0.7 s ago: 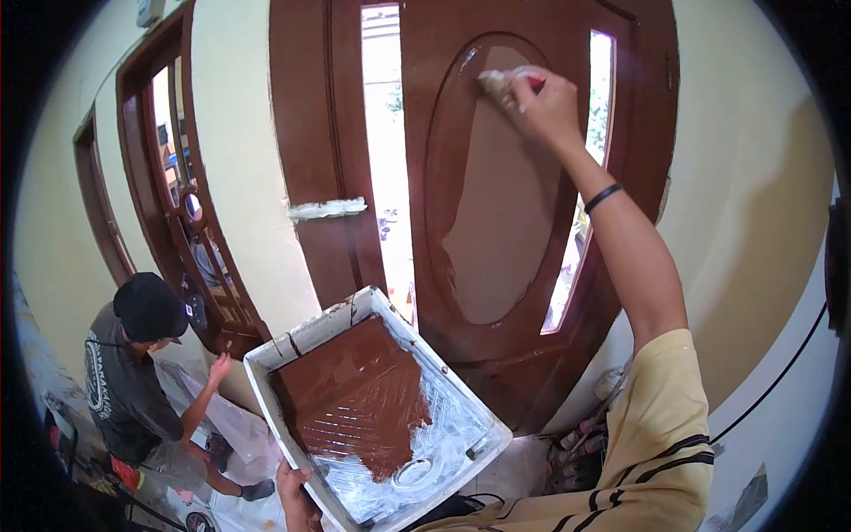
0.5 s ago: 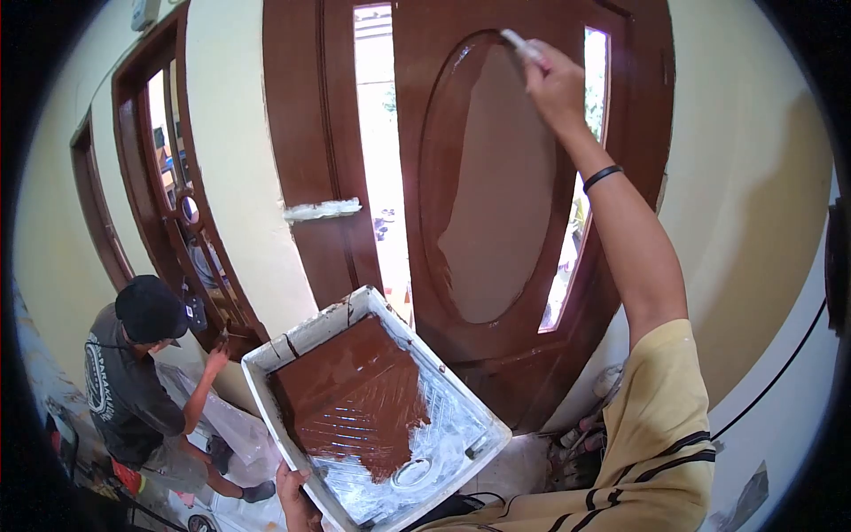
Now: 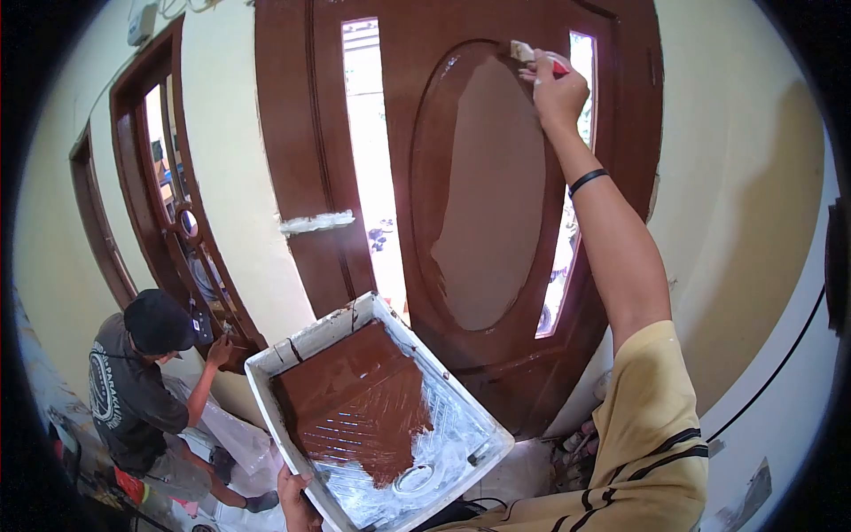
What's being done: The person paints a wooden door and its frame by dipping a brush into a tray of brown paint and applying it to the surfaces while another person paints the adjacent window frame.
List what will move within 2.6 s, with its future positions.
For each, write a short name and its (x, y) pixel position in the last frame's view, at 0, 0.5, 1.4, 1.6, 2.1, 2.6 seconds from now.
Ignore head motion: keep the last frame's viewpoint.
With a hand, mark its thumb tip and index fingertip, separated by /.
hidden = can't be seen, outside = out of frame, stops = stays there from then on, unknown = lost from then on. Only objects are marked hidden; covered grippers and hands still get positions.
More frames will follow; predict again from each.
paintbrush with red-tipped handle: (535, 57) (518, 47) (531, 114) (532, 82) (468, 165) (457, 164)
right hand: (540, 52)/(534, 59) (529, 36)/(526, 47) (542, 126)/(537, 112) (540, 94)/(541, 80) (480, 164)/(477, 167) (468, 174)/(466, 166)

